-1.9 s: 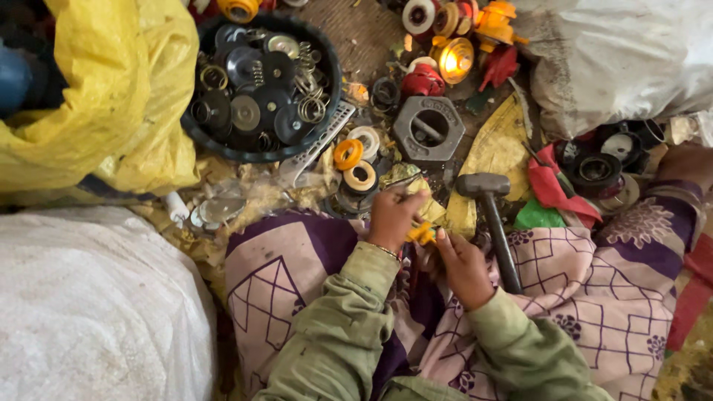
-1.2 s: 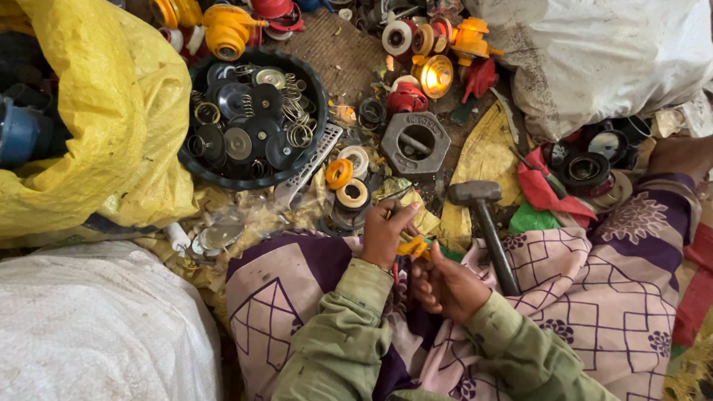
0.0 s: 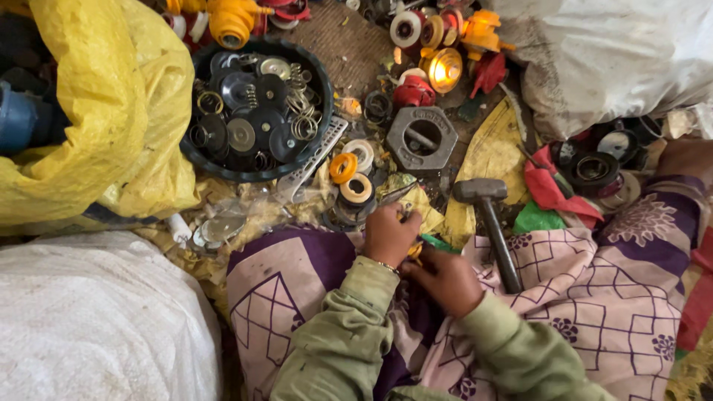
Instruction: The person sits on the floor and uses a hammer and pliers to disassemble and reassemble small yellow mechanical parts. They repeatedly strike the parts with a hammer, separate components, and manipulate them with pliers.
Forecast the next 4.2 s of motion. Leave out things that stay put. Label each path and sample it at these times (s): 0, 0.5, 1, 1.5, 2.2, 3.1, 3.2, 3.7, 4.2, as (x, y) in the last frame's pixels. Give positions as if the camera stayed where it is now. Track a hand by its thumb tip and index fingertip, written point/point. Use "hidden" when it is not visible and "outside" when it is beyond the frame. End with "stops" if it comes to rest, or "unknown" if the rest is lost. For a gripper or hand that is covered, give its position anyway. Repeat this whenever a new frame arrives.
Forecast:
small yellow plastic part: (414, 251) (416, 252) (412, 239) (420, 236) (403, 202) (400, 165) (399, 164) (395, 173) (402, 168)
hammer with dark handle: (489, 222) (489, 222) (489, 222) (489, 222) (487, 217) (482, 212) stops
left hand: (418, 210)/(408, 219) (419, 206)/(413, 224) (405, 200)/(410, 211) (427, 207)/(416, 209) (415, 211)/(402, 215) (397, 173)/(374, 165) (399, 174)/(374, 165) (397, 186)/(378, 177) (402, 179)/(385, 176)
right hand: (413, 263)/(419, 265) (417, 268)/(418, 283) (419, 261)/(432, 242) (440, 241)/(441, 248) (488, 240)/(488, 234) (488, 225)/(483, 227) (492, 222)/(482, 225) (498, 210)/(473, 214) (482, 224)/(467, 223)

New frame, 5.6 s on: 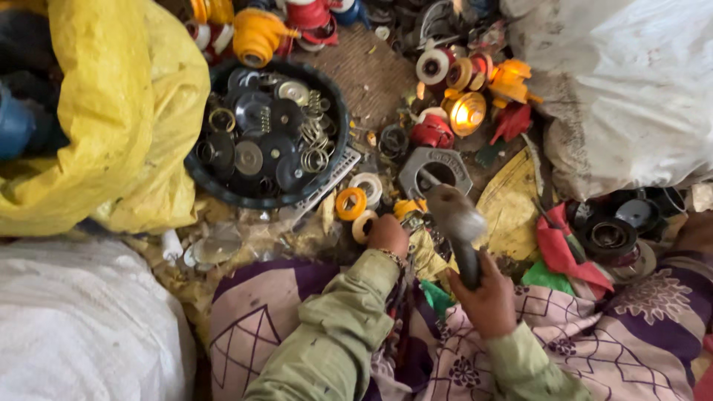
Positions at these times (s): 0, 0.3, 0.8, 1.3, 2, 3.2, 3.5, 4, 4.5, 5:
small yellow plastic part: (409, 208) (410, 211) (409, 210) (410, 209) (413, 211) (439, 219) (382, 229) hidden hidden hidden
hammer with dark handle: (460, 232) (501, 242) (540, 245) (500, 218) (514, 222) (495, 295) (508, 299) (511, 310) (523, 295) (514, 293)
left hand: (411, 226)/(397, 226) (409, 233)/(396, 234) (412, 232)/(396, 232) (409, 230)/(398, 232) (404, 232)/(399, 236) (451, 234)/(437, 239) (411, 253)/(400, 268) (264, 195)/(260, 193) (424, 301)/(406, 294) (408, 294)/(401, 282)
right hand: (451, 270)/(466, 255) (465, 270)/(476, 263) (494, 278)/(495, 274) (484, 254)/(480, 269) (495, 261)/(491, 272) (495, 355)/(510, 310) (495, 317)/(523, 278) (498, 311)/(526, 271) (501, 325)/(526, 289) (492, 334)/(513, 300)

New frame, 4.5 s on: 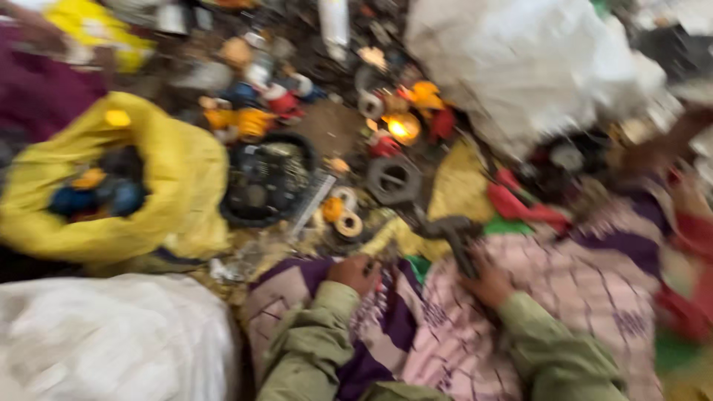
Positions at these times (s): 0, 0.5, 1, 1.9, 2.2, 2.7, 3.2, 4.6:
hammer with dark handle: (457, 242) (450, 242) (440, 229) (412, 229) (412, 229) (412, 229) (451, 249) (447, 251)
round yellow regulator housing: (401, 126) (401, 126) (401, 126) (402, 134) (415, 135) (375, 192) (378, 203) (373, 200)
left hand: (377, 262)/(366, 262) (365, 260)/(360, 255) (318, 172)/(323, 173) (338, 182)/(342, 189) (338, 182)/(342, 188) (375, 202)/(367, 181) (371, 209)/(368, 203) (373, 215)/(370, 222)
right hand: (458, 276)/(469, 243) (451, 284)/(462, 254) (448, 270)/(460, 251) (393, 140)/(421, 124) (415, 136)/(431, 128) (382, 206)/(373, 209) (455, 256)/(463, 255) (442, 253)/(430, 258)

